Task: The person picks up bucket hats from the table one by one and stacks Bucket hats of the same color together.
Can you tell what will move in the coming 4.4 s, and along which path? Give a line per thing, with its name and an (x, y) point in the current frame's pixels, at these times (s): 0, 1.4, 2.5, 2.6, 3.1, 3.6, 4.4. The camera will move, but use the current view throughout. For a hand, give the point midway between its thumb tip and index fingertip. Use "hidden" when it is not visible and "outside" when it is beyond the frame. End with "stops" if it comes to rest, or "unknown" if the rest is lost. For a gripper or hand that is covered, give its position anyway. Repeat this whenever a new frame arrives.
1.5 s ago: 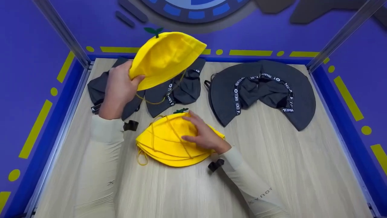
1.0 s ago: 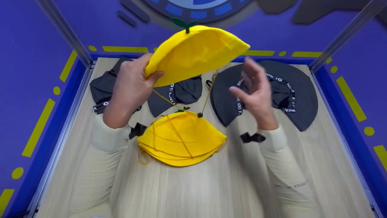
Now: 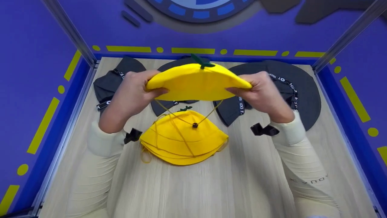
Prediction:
yellow bucket hat with sprout: (198, 82) (182, 132) (181, 131) (182, 131) (180, 133) (172, 132) hidden
stack of yellow bucket hats: (184, 139) (184, 139) (184, 139) (184, 139) (182, 159) (174, 159) hidden
dark gray bucket hat: (233, 105) (233, 105) (233, 105) (233, 105) (233, 105) (237, 93) (241, 94)
left hand: (171, 89) (164, 129) (198, 137) (199, 138) (195, 139) (186, 138) unknown
right hand: (227, 90) (208, 128) (203, 135) (205, 134) (224, 120) (240, 111) (252, 108)

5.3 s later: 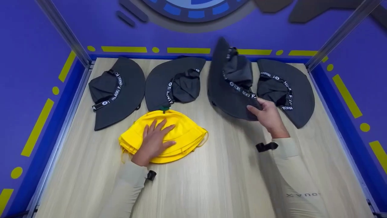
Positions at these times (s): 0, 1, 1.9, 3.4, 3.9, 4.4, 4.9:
dark gray bucket hat: (233, 82) (227, 102) (254, 96) (240, 125) stops
left hand: (178, 136) (182, 85) (207, 96) (205, 118) (219, 118) (248, 137) unknown
right hand: (249, 107) (276, 109) (307, 97) (279, 119) (281, 118) (296, 108) (309, 105)

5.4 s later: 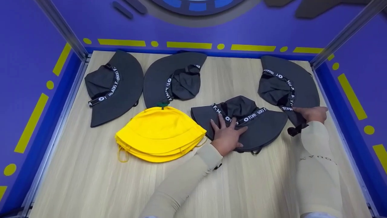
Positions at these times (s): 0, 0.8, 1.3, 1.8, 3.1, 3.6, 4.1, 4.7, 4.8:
dark gray bucket hat: (290, 88) (295, 88) (301, 80) (277, 83) (246, 109) (248, 106) (253, 96) (257, 90) (256, 96)
right hand: (312, 110) (312, 105) (317, 99) (303, 108) (311, 110) (292, 107) (300, 97) (300, 101) (297, 107)

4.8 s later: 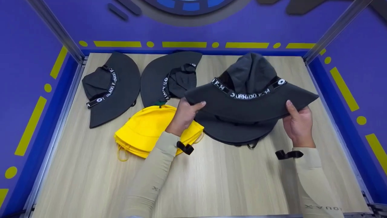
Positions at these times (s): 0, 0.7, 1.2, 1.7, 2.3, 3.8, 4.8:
dark gray bucket hat: (250, 91) (242, 110) (239, 111) stops
left hand: (206, 100) (202, 102) (212, 113) (215, 114) (216, 113) (152, 91) (153, 92)
right hand: (291, 100) (281, 107) (278, 110) (273, 111) (238, 114) (228, 120) (229, 120)

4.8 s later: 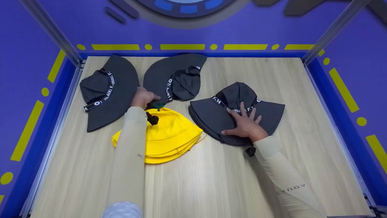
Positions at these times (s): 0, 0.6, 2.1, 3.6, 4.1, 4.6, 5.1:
dark gray bucket hat: (173, 80) (176, 76) (224, 114) (231, 95) (247, 73) (243, 101) (240, 110)
left hand: (151, 95) (158, 83) (190, 118) (188, 93) (202, 86) (205, 103) (203, 101)
right hand: (227, 122) (227, 122) (260, 105) (279, 87) (296, 82) (283, 101) (278, 105)

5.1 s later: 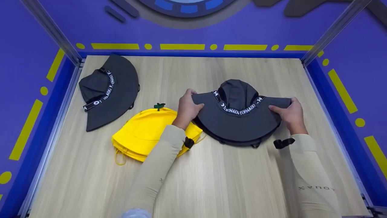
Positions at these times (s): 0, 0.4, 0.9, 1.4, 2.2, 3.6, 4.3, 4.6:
dark gray bucket hat: (109, 91) (109, 91) (109, 91) (109, 91) (109, 91) (109, 90) (115, 72) hidden
left hand: (203, 101) (205, 107) (204, 107) (201, 107) (118, 100) (99, 110) (106, 101) unknown
right hand: (277, 106) (273, 109) (271, 107) (228, 120) (227, 121) unknown

